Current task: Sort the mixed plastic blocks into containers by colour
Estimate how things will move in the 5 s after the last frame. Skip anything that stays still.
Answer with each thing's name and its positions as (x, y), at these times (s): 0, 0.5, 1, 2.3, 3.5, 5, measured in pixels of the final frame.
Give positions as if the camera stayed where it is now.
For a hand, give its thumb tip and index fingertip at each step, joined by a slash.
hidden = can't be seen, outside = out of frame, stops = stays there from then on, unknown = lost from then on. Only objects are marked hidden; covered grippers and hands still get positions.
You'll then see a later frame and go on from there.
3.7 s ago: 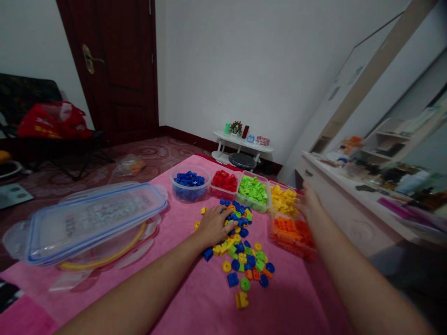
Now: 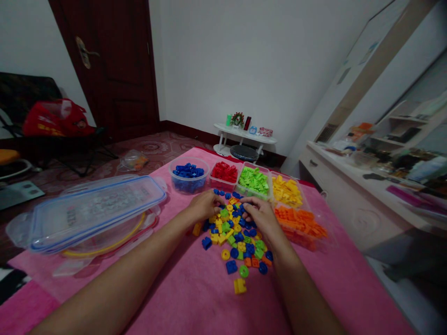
left hand: (218, 209)/(224, 204) (226, 210)/(227, 206) (244, 200)/(245, 209) (238, 193)/(246, 204) (225, 208)/(231, 206) (217, 212)/(221, 211)
right hand: (244, 204)/(240, 201) (242, 202)/(240, 201) (246, 193)/(244, 192) (247, 192)/(240, 192) (253, 215)/(244, 205) (242, 213)/(234, 207)

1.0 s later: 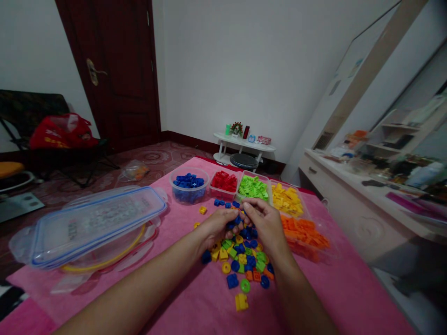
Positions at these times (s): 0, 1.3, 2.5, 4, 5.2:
left hand: (243, 210)/(244, 219) (237, 203)/(246, 214) (225, 218)/(231, 216) (216, 223)/(221, 221) (227, 232)/(236, 232)
right hand: (245, 203)/(243, 202) (246, 202)/(239, 202) (253, 225)/(243, 215) (242, 223)/(234, 217) (255, 227)/(254, 228)

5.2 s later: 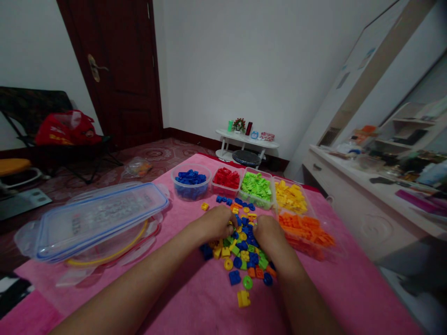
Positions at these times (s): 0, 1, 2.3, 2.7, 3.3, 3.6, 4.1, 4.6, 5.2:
left hand: (229, 229)/(239, 229) (233, 214)/(233, 214) unknown
right hand: (258, 225)/(257, 225) (246, 211)/(247, 209) (297, 188)/(292, 184) (304, 189)/(298, 185) (248, 223)/(241, 221) (260, 242)/(258, 239) (261, 259)/(255, 244) (256, 238)/(249, 235) (248, 245)/(248, 240)

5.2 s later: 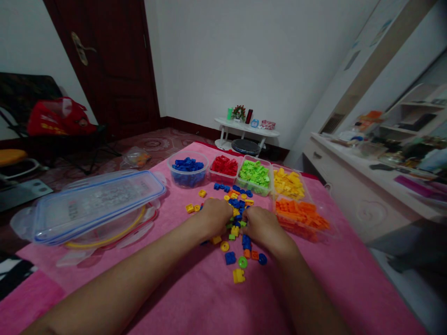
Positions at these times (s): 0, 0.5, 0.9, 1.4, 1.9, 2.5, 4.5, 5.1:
handful of green blocks: hidden (245, 202) (232, 205) (211, 184) (208, 189) hidden hidden hidden
yellow square block: (239, 275) (239, 275) (239, 275) (234, 274) (226, 271) stops
left hand: (225, 227)/(226, 223) (244, 207)/(240, 210) (236, 187)/(244, 200) (218, 175)/(217, 177) (221, 180)/(219, 182) unknown
right hand: (245, 229)/(245, 224) (253, 207)/(251, 207) (239, 196)/(236, 187) (210, 258)/(201, 257) (234, 214)/(229, 215) (234, 221)/(232, 218) (275, 154)/(264, 156) (240, 207)/(236, 197)

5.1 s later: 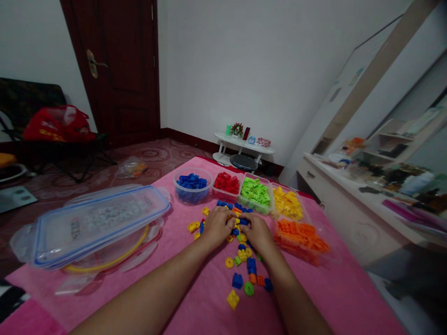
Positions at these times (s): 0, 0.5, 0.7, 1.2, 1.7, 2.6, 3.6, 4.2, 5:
left hand: (233, 220)/(238, 217) (224, 212)/(228, 209) (222, 215)/(229, 210) (235, 205)/(235, 207) (239, 202)/(244, 215) (216, 165)/(214, 169) (256, 222)/(250, 212) (228, 234)/(225, 229) (206, 231)/(216, 225)
right hand: (244, 227)/(239, 217) (253, 223)/(245, 214) (249, 229)/(242, 221) (252, 233)/(247, 229) (249, 218)/(246, 215) (260, 205)/(256, 205) (266, 206)/(263, 206) (255, 225)/(250, 222) (242, 238)/(237, 230)

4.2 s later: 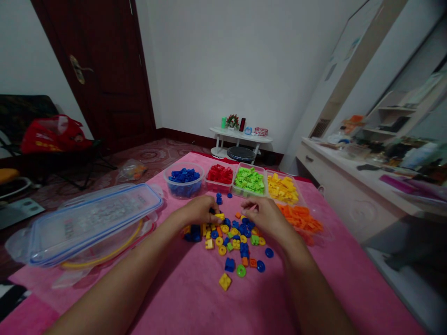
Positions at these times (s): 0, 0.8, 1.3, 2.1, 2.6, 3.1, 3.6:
handful of blue blocks: hidden hidden hidden hidden hidden (226, 217) (191, 159)
left hand: (220, 222)/(218, 219) (198, 222)/(208, 215) (227, 220)/(231, 221) (228, 219)/(230, 220) (229, 225)/(230, 223) (232, 202)/(234, 209) (194, 150)/(196, 158)
right hand: (244, 211)/(240, 209) (235, 225)/(230, 218) (241, 219)/(240, 218) (250, 231)/(242, 226) (244, 226)/(240, 220) (232, 204)/(231, 196) (254, 193)/(252, 191)

